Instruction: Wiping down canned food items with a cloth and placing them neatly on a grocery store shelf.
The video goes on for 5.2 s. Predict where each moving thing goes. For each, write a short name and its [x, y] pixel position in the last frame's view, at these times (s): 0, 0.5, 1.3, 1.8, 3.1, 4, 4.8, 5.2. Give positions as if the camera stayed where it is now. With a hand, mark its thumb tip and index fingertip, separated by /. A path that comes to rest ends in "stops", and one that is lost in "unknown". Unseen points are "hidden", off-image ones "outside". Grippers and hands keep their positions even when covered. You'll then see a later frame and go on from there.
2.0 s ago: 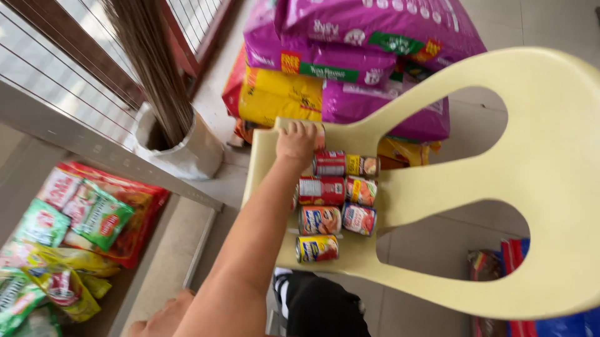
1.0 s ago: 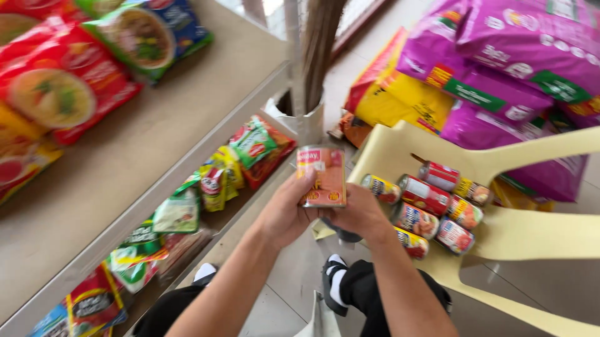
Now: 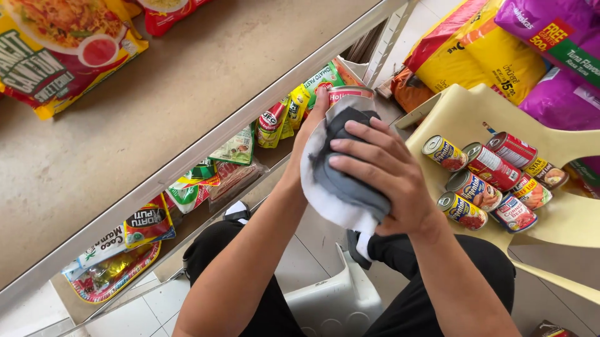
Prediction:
pink-orange beef loaf can: [350, 105] [357, 115] [373, 144] [384, 163] [366, 152] [359, 157] [367, 160] [365, 165]
grey and white cloth: [341, 170] [350, 190] [365, 163] [417, 130] [398, 132] [384, 141] [401, 132] [394, 137]
left hand: [319, 90]/[365, 107] [326, 96]/[368, 109] [349, 119]/[368, 117] [371, 128]/[392, 140] [352, 118]/[378, 130] [355, 116]/[375, 132] [359, 121]/[368, 129] [344, 124]/[362, 133]
right hand: [351, 196]/[341, 150] [350, 220]/[342, 174] [346, 207]/[374, 144] [412, 163]/[436, 100] [380, 164]/[416, 105] [365, 176]/[405, 105] [375, 160]/[407, 105] [372, 165]/[393, 115]

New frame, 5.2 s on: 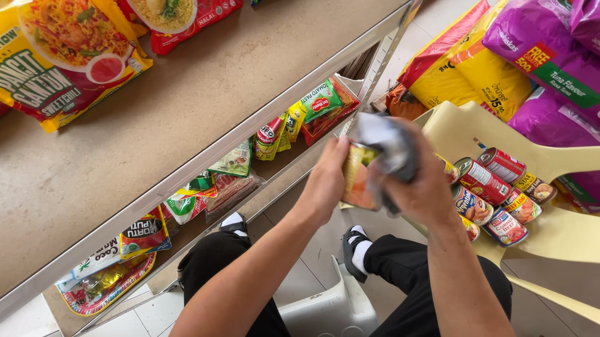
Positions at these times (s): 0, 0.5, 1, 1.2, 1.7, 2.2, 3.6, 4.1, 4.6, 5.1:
pink-orange beef loaf can: [360, 176] [341, 166] [357, 151] [367, 166] [360, 169] [344, 170] [367, 172] [354, 168] [353, 165] [352, 172]
grey and white cloth: [387, 150] [368, 161] [392, 146] [410, 137] [403, 141] [375, 154] [408, 138] [387, 152] [381, 156] [386, 155]
left hand: [339, 137]/[357, 146] [336, 124]/[368, 134] [352, 116]/[368, 119] [359, 125]/[371, 137] [347, 126]/[359, 138] [349, 126]/[356, 135] [361, 139]/[359, 139] [337, 125]/[362, 134] [347, 130]/[352, 136] [343, 131]/[352, 141]
right hand: [366, 176]/[386, 129] [351, 202]/[386, 124] [372, 178]/[407, 111] [392, 138]/[410, 113] [379, 165]/[401, 118] [351, 191]/[390, 118] [394, 150]/[407, 125] [367, 174]/[392, 122] [362, 179]/[386, 124] [369, 170]/[383, 129]

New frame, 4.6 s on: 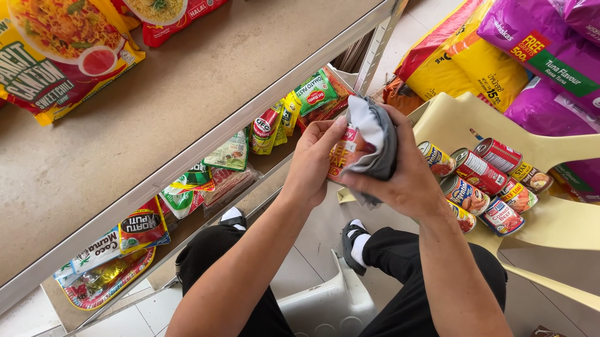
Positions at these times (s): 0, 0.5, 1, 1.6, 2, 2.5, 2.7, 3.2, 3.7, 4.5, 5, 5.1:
pink-orange beef loaf can: [347, 154] [347, 160] [352, 165] [363, 161] [352, 168] [362, 175] [358, 173] [348, 149] [350, 151] [347, 150] [349, 150] [337, 151]
grey and white cloth: [373, 142] [379, 142] [381, 137] [396, 132] [377, 149] [408, 156] [400, 163] [424, 168] [398, 179] [384, 184] [376, 178] [364, 167]
left hand: [340, 118]/[346, 125] [336, 120]/[345, 130] [347, 126]/[344, 132] [353, 133]/[348, 128] [347, 125]/[362, 142] [367, 141]/[356, 143] [376, 151]/[358, 140] [379, 186]/[359, 129] [367, 186]/[358, 124] [362, 180]/[352, 121] [365, 176]/[352, 120] [355, 165]/[353, 120]
right hand: [355, 165]/[378, 110] [363, 158]/[376, 116] [369, 145]/[377, 124] [385, 132]/[393, 117] [364, 158]/[371, 125] [397, 159]/[396, 132] [395, 169]/[394, 133] [421, 171]/[411, 140] [385, 186]/[389, 142] [378, 193]/[382, 149] [379, 189]/[383, 141] [365, 184]/[371, 136]

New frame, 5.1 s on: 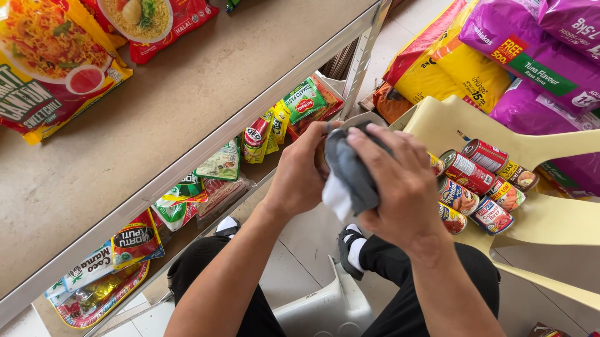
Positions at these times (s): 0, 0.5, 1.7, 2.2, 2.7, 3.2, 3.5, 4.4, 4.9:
pink-orange beef loaf can: [324, 155] [328, 166] [336, 142] [328, 135] [333, 139] [328, 139] [349, 160] [338, 168] [332, 156]
grey and white cloth: [350, 169] [360, 171] [409, 178] [363, 175] [366, 177] [367, 177] [438, 139] [365, 157] [404, 180]
left hand: [342, 168]/[338, 125] [357, 183]/[347, 131] [310, 125]/[335, 119] [300, 115]/[336, 117] [306, 117]/[344, 122] [306, 118]/[340, 122] [340, 147]/[345, 128] [320, 129]/[351, 131] [313, 119]/[352, 134]
right hand: [352, 186]/[355, 139] [346, 184]/[362, 139] [407, 180]/[409, 140] [360, 165]/[373, 141] [362, 164]/[375, 140] [365, 187]/[375, 141] [447, 159]/[451, 136] [359, 160]/[361, 132] [375, 187]/[375, 158]

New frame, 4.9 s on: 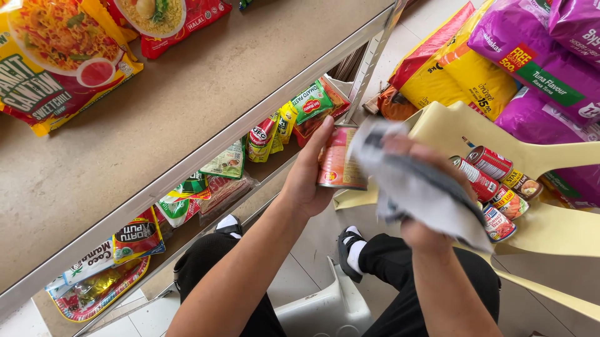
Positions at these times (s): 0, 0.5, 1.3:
grey and white cloth: [417, 185] [351, 228] [314, 226]
left hand: [325, 120]/[363, 137] [312, 117]/[353, 137] [311, 115]/[342, 145]
right hand: [388, 191]/[388, 162] [329, 236]/[338, 206] [328, 250]/[302, 199]

